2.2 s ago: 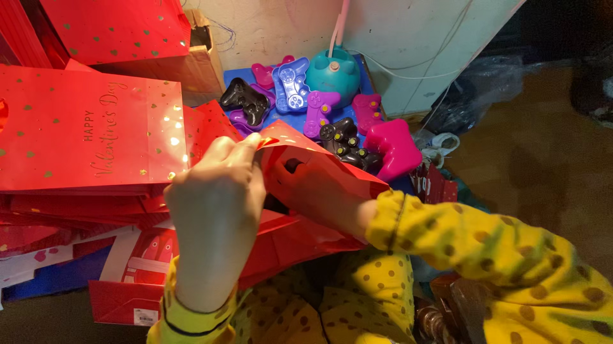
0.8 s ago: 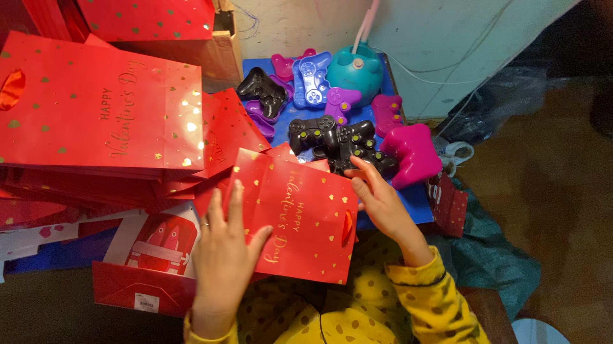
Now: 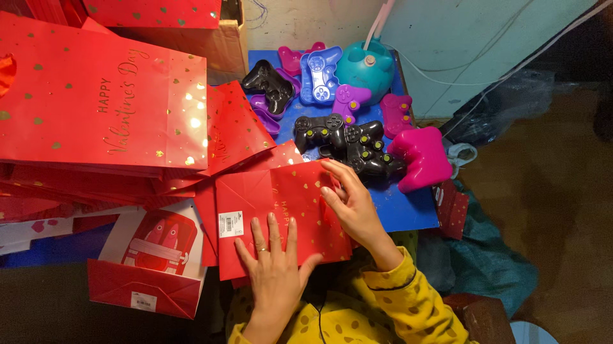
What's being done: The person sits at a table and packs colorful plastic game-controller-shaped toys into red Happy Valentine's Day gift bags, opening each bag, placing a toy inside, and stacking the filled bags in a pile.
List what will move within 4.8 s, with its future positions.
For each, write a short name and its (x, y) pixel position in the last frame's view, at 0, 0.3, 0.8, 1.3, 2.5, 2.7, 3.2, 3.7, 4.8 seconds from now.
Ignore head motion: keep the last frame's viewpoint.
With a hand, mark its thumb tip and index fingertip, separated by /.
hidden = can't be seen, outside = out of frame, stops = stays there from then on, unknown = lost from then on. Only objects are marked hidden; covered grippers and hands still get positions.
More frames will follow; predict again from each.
small red Valentine's gift bag: (283, 220) (273, 217) (258, 216) stops
black toy controller stack: (324, 134) (326, 133) (324, 119) (322, 188) (312, 174) (311, 176) (310, 178) (297, 178) (296, 179)
black toy controller with yellow sticks: (362, 149) (362, 149) (362, 149) (362, 149) (362, 149) (362, 149) (372, 147) (317, 171) (307, 173)
left hand: (320, 257)/(290, 217) (311, 243)/(279, 211) (294, 226)/(274, 200) (307, 171)/(328, 157) (288, 170)/(319, 160) (299, 176)/(307, 157) (291, 172)/(306, 157) (292, 178)/(300, 155) (284, 180)/(297, 156)
right hand: (326, 190)/(323, 165) (332, 143)/(338, 115) (330, 135)/(334, 100) (339, 194)/(326, 151) (320, 203)/(323, 192) (348, 188)/(349, 178) (367, 177)/(377, 144) (303, 210)/(322, 169) (347, 191)/(352, 175)

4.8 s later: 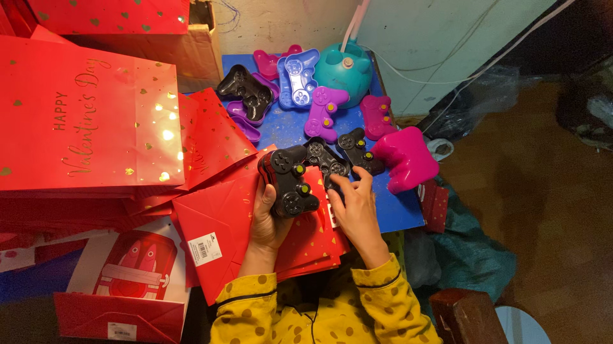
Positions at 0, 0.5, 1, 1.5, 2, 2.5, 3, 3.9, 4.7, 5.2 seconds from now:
black toy controller stack: (280, 185) (281, 185) (280, 183) (281, 182) (292, 189) (288, 185) (289, 181) (292, 184) (296, 181) (304, 187)
black toy controller shell: (328, 162) (326, 159) (306, 158) (303, 170) (316, 171) (301, 169) (300, 170) (301, 173) hidden hidden
purple toy controller top: (325, 113) (325, 113) (325, 113) (325, 113) (325, 113) (325, 113) (325, 113) (325, 113) (328, 109) (290, 116)
left hand: (267, 187)/(279, 161) (271, 186)/(280, 161) (280, 188)/(271, 156) (282, 189)/(279, 161) (285, 195)/(290, 160) (275, 191)/(287, 163) (266, 182)/(278, 158) (293, 189)/(287, 162) (275, 185)/(294, 167) (282, 192)/(299, 170)
right hand: (332, 193)/(335, 177) (337, 166)/(344, 148) (315, 184)/(309, 175) (304, 197)/(308, 173) (328, 182)/(323, 163) (296, 209)/(303, 177) (290, 206)/(297, 173) (304, 215)/(309, 178) (317, 138)/(320, 97) (305, 140)/(297, 110)

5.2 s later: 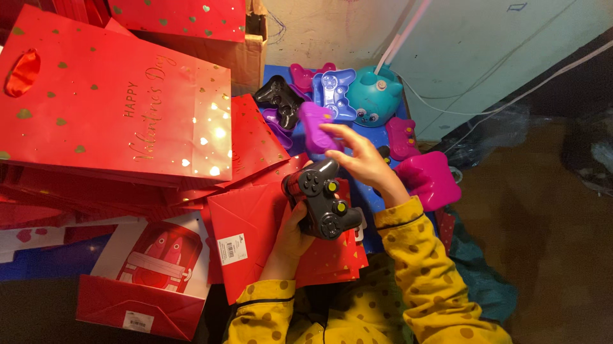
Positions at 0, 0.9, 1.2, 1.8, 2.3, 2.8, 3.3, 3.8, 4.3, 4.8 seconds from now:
black toy controller stack: (321, 199) (314, 189) (309, 194) (306, 195) stops
black toy controller with yellow sticks: (383, 155) (383, 155) (383, 155) (383, 155) (387, 167) (379, 166) (370, 166) (366, 161) (365, 146) (374, 138)
hollow black controller half: (279, 100) (328, 99) (383, 145) (352, 172) hidden hidden hidden hidden hidden hidden
purple toy controller top: (318, 129) (285, 131) stops
left hand: (300, 202)/(317, 182) (293, 194)/(309, 175) (287, 199)/(304, 181) (286, 200)/(303, 183) stops
right hand: (327, 154)/(323, 124) (344, 112)/(348, 101) (392, 164)/(403, 154) (351, 206)/(362, 182) (355, 187)/(374, 174) (354, 185)/(377, 171) (350, 191)/(368, 168) (347, 185)/(366, 163) (344, 170)/(369, 143) (304, 249)/(347, 181)

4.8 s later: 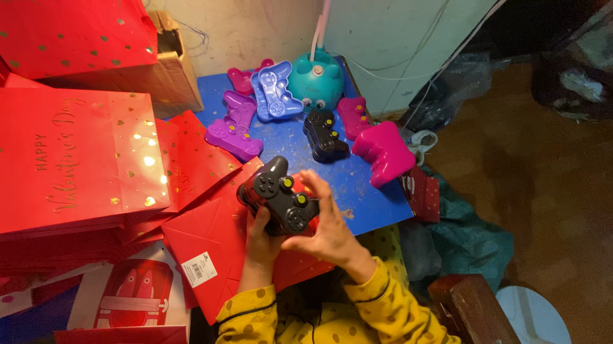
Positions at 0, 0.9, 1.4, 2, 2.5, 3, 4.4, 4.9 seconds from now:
black toy controller stack: (278, 198) (301, 162) (327, 152) (328, 158) (330, 160) (328, 160) (314, 110) (227, 82)
purple toy controller top: (234, 140) (234, 140) (234, 140) (234, 140) (234, 140) (234, 140) (261, 198) (265, 198)
blue toy controller half: (278, 92) (278, 92) (278, 92) (276, 84) (255, 80) (288, 186) (297, 185) (297, 185)
blue toy controller half: (264, 98) (264, 98) (264, 98) (264, 87) (249, 87) (264, 195) stops
pink toy controller half: (246, 77) (246, 77) (246, 77) (246, 77) (246, 77) (246, 77) (236, 164) (237, 160)
left hand: (261, 208)/(272, 184) (249, 175)/(266, 147) (275, 132)/(269, 122) (298, 112)/(276, 81) (261, 104)/(247, 92) (257, 183)/(252, 179) (265, 192)/(238, 171) (261, 184)/(240, 169)
right hand: (282, 248)/(309, 172) (294, 198)/(330, 149) (314, 178)/(354, 146) (312, 188)/(353, 160) (314, 187)/(355, 160) (315, 190)/(356, 162) (305, 144)/(346, 105) (225, 108)/(244, 57)

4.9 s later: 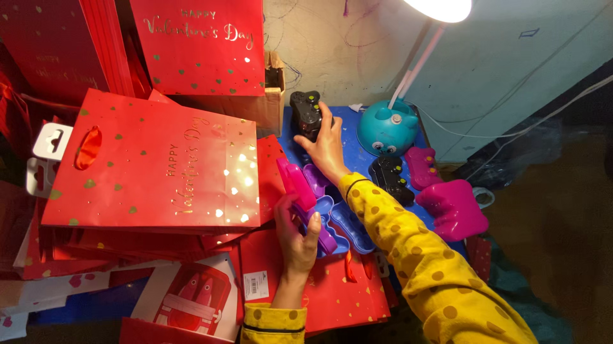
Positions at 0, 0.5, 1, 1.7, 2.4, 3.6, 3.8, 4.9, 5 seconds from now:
black toy controller with yellow sticks: (391, 179) (391, 179) (383, 173) (370, 173) (339, 109) (329, 125) stops
purple toy controller top: (318, 229) (315, 232) (311, 230) (315, 235) (320, 234) (320, 227) (311, 234) (298, 225) (298, 226)
hollow purple controller half: (316, 180) (316, 180) (316, 180) (316, 180) (316, 180) (316, 180) (316, 180) (340, 151) (362, 161)
pink toy controller half: (296, 186) (292, 185) (290, 189) (294, 188) (300, 185) (317, 186) (349, 175) (323, 264) (323, 264)
left hand: (316, 214)/(297, 196) (312, 214)/(294, 195) (306, 215)/(289, 193) (311, 217)/(293, 193) (317, 215)/(300, 192) (327, 223)/(308, 190) (304, 225)/(299, 188) (263, 218)/(275, 190) (263, 217)/(275, 190)
right hand: (293, 136)/(321, 94) (292, 146)/(308, 93) (378, 182)/(381, 162) (368, 195)/(371, 165) (322, 125)/(335, 93) (326, 208)/(316, 171) (355, 205)/(355, 170) (350, 159)/(350, 154) (370, 165)/(362, 154)

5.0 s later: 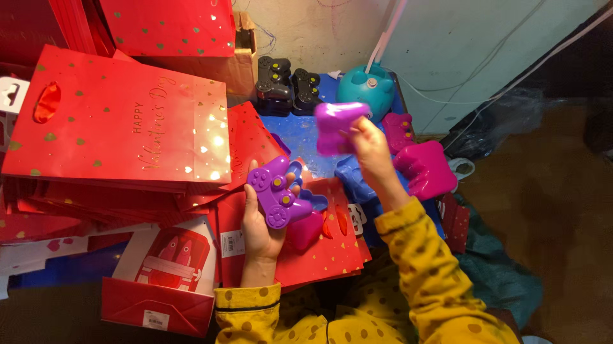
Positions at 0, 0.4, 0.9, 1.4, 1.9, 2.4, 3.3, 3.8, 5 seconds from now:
purple toy controller top: (278, 193) (299, 186) (290, 186) (311, 161) (317, 131) stops
hollow purple controller half: (339, 127) (282, 188) (280, 193) (301, 166) (310, 137) stops
pink toy controller half: (305, 230) (305, 230) (305, 230) (305, 230) (305, 230) (292, 224) (413, 158) (406, 164) (406, 159)
left hand: (243, 186)/(256, 161) (266, 192)/(263, 163) (294, 198)/(268, 169) (293, 157)/(284, 137) (278, 194)/(264, 170) (272, 222)/(269, 205) (340, 230)/(346, 209) (401, 234)/(395, 196) (396, 242)/(398, 214)
right hand: (350, 134)/(341, 123) (312, 166)/(302, 161) (305, 183)/(301, 165) (310, 190)/(326, 140) (314, 148)/(334, 116) (311, 165)/(321, 133) (411, 176)/(444, 147) (407, 181)/(439, 154) (405, 174)/(430, 146)

